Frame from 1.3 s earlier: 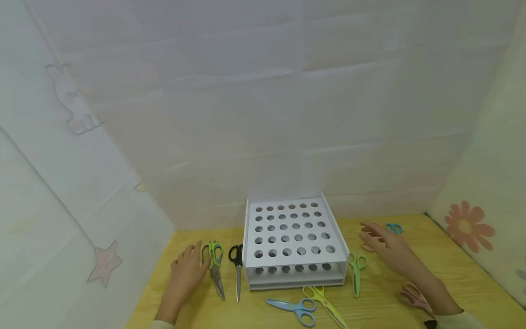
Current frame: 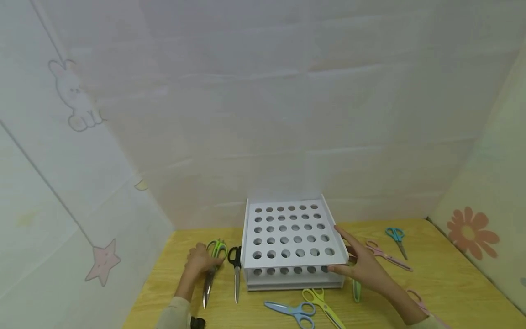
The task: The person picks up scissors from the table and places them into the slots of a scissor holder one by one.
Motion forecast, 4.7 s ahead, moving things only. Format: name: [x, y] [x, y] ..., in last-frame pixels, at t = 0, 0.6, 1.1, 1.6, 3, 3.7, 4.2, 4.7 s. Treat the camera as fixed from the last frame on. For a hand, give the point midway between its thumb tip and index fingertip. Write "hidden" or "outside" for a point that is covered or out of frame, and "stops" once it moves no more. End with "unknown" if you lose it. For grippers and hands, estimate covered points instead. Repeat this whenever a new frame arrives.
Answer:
green and gray scissors: [213, 264] [214, 264] [214, 260] [211, 249] [236, 217] [250, 228] [257, 233] [259, 237]
left hand: [217, 259] [220, 257] [221, 251] [219, 236] [239, 212] [255, 221] [262, 230] [265, 233]

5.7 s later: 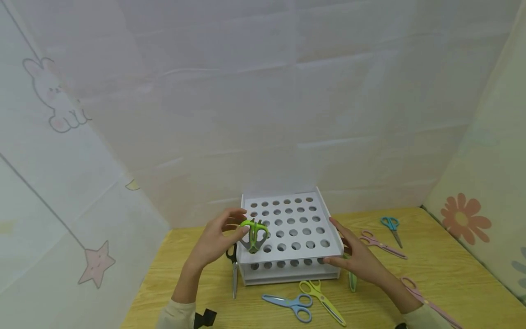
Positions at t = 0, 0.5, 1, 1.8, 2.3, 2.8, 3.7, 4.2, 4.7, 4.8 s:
black scissors: [234, 268] [234, 268] [234, 268] [234, 268] [235, 260] [233, 261] [233, 248] [233, 235] [240, 211] [243, 206]
left hand: [252, 222] [231, 211] [230, 225] [233, 244] [233, 249] [232, 245] [233, 229] [235, 215] [239, 192] [242, 187]

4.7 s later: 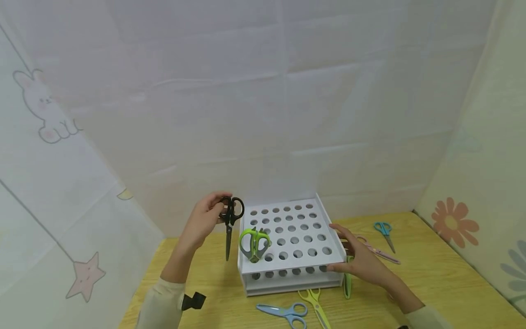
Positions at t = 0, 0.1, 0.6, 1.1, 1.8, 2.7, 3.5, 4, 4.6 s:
black scissors: [230, 220] [233, 215] [245, 203] [249, 217] [251, 225] [253, 228] stops
left hand: [232, 200] [234, 195] [243, 188] [248, 202] [249, 220] [252, 224] [252, 230] [246, 228] [243, 229]
right hand: [336, 247] [336, 247] [336, 247] [336, 247] [336, 246] [336, 246] [336, 247] [339, 246] [350, 249]

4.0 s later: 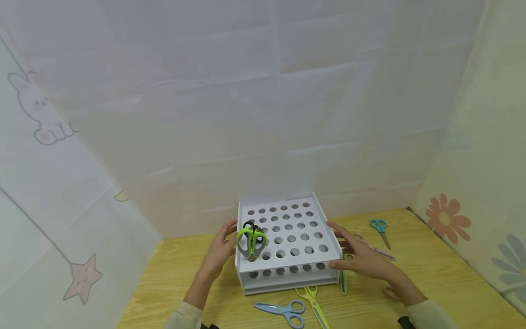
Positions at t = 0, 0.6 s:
right hand: [336, 244] [346, 247]

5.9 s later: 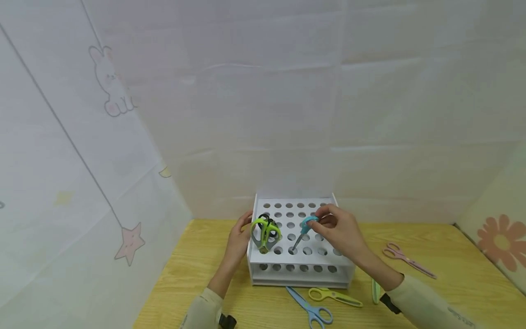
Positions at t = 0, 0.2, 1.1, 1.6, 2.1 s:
small teal scissors: [305, 228] [303, 232] [294, 246] stops
right hand: [318, 223] [314, 227] [303, 246] [301, 248] unknown

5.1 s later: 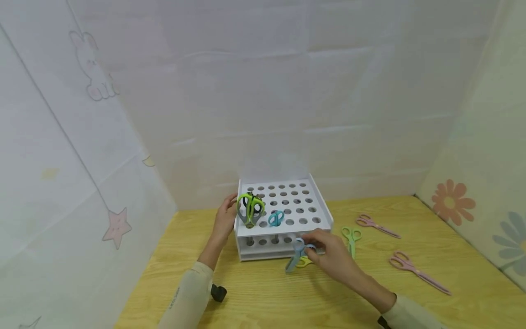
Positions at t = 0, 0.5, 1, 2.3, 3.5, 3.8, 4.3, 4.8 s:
light blue scissors: [298, 252] [299, 224] [311, 207] [292, 215] stops
right hand: [309, 246] [314, 219] [327, 203] [300, 209] [294, 213] [303, 216] [313, 246] [312, 269]

